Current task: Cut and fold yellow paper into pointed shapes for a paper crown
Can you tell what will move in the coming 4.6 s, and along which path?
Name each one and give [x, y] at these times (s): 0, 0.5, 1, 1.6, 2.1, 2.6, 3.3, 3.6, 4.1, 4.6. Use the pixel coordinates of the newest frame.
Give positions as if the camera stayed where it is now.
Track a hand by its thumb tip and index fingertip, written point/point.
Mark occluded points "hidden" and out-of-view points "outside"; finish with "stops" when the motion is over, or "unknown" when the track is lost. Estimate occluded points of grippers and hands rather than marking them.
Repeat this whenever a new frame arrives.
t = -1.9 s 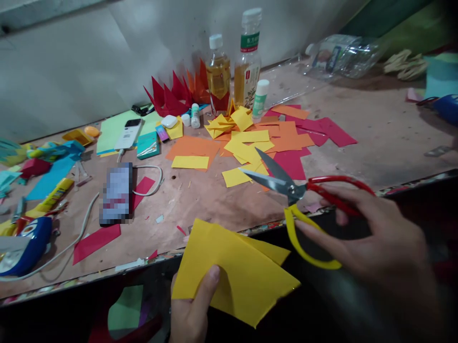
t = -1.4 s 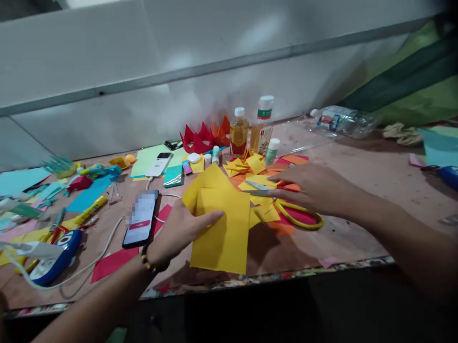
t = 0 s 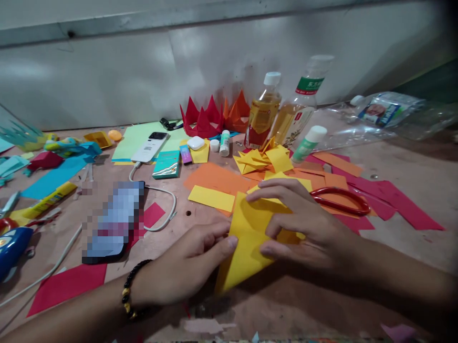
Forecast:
yellow paper sheet: [252, 238] [262, 233] [254, 222] [263, 258] [265, 272] [268, 269] [267, 266] stops
left hand: [253, 239]/[263, 244] [255, 256]/[258, 235] [243, 233]/[232, 200] [245, 225]/[238, 228] [259, 248]/[245, 241] [252, 243]/[238, 238] [242, 223]/[234, 242] [237, 217]/[240, 224] [235, 218]/[236, 225] [233, 216]/[236, 226]
right hand: [260, 248]/[270, 244] [258, 238]/[267, 215] [261, 226]/[273, 205] [260, 266]/[248, 231] [269, 282]/[244, 249] [248, 248]/[259, 260] [252, 248]/[265, 265] [254, 249]/[257, 260] [256, 252]/[257, 261] [255, 254]/[260, 265]

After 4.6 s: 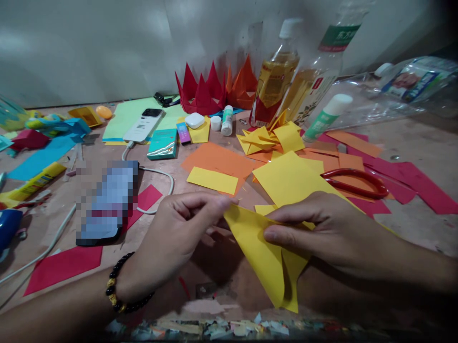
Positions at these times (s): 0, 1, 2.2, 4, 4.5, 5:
yellow paper sheet: [270, 252] [276, 235] [275, 243] stops
white earbud case: [195, 120] [195, 120] [221, 116] [290, 170] [285, 173] [280, 198]
left hand: [238, 197]/[240, 208] [236, 204]/[224, 179] [233, 114]/[226, 126] unknown
right hand: [261, 238]/[265, 249] [263, 210]/[253, 206] [279, 204]/[277, 164] [292, 199]/[294, 156] [288, 201]/[290, 160] [291, 210]/[277, 180]

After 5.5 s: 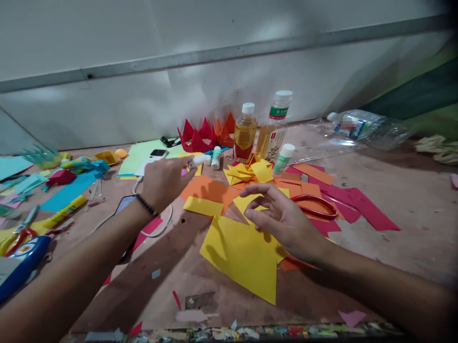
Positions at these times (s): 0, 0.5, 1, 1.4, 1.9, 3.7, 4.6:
yellow paper sheet: [242, 255] [241, 256] [236, 251] [230, 254] [230, 254] [230, 254] [240, 237]
left hand: [198, 172]/[194, 165] [209, 203]/[217, 197] [200, 251]/[216, 239] [159, 160]/[153, 154] [157, 164]/[152, 160] [161, 157]/[155, 150] [210, 241]/[209, 242]
right hand: [243, 210]/[244, 196] [239, 236]/[231, 224] [244, 306]/[231, 267] [241, 305]/[227, 271] [240, 303]/[229, 271] [241, 305]/[230, 271] [240, 258]/[249, 263]

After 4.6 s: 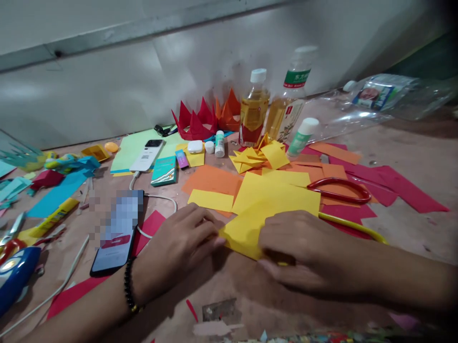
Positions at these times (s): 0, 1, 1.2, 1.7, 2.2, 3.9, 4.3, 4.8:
yellow paper sheet: [258, 232] [272, 293] [268, 292] [267, 246] [235, 215] [258, 212] [269, 210] [266, 224]
left hand: [223, 240]/[222, 240] [223, 243]/[216, 260] [229, 251]/[217, 267] [216, 243]/[225, 255] [240, 252]/[229, 284] unknown
right hand: [262, 258]/[273, 263] [261, 279]/[256, 268] [257, 293]/[254, 287] [268, 248]/[262, 240] [269, 249]/[266, 231] [254, 233]/[239, 224] [262, 235]/[244, 217] [251, 241]/[237, 221]

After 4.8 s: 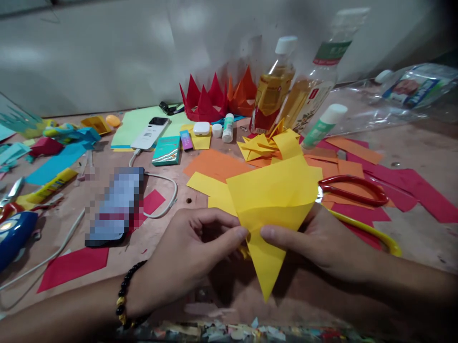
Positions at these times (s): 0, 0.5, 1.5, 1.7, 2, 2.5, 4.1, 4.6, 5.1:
yellow paper sheet: [272, 214] [273, 210] [271, 209] [271, 207] [283, 197] [291, 192] [309, 181] [299, 190] [307, 196]
left hand: [254, 233]/[252, 242] [246, 229]/[248, 239] [246, 223]/[244, 236] [248, 222]/[244, 236] [273, 268]/[259, 265] [267, 260]/[253, 277] [268, 253]/[261, 270] [271, 253]/[261, 289] [276, 251]/[275, 287]
right hand: [256, 230]/[241, 208] [256, 242]/[241, 207] [264, 213]/[245, 204] [265, 216]/[247, 203] [267, 214]/[253, 205] [258, 228]/[254, 213] [265, 206]/[267, 199] [258, 219]/[261, 211] unknown

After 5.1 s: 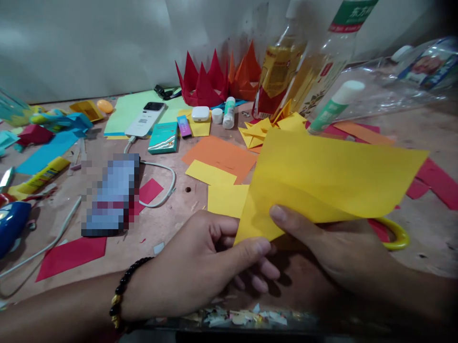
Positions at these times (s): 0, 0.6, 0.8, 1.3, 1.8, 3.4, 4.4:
yellow paper sheet: [318, 181] [290, 182] [293, 182] [299, 183] [263, 185] [313, 260] [280, 270]
left hand: [281, 240]/[280, 276] [277, 236]/[273, 270] [275, 239]/[277, 273] [279, 249]/[276, 276] [268, 225]/[263, 249] [222, 182]/[210, 201] [257, 218]/[246, 235]

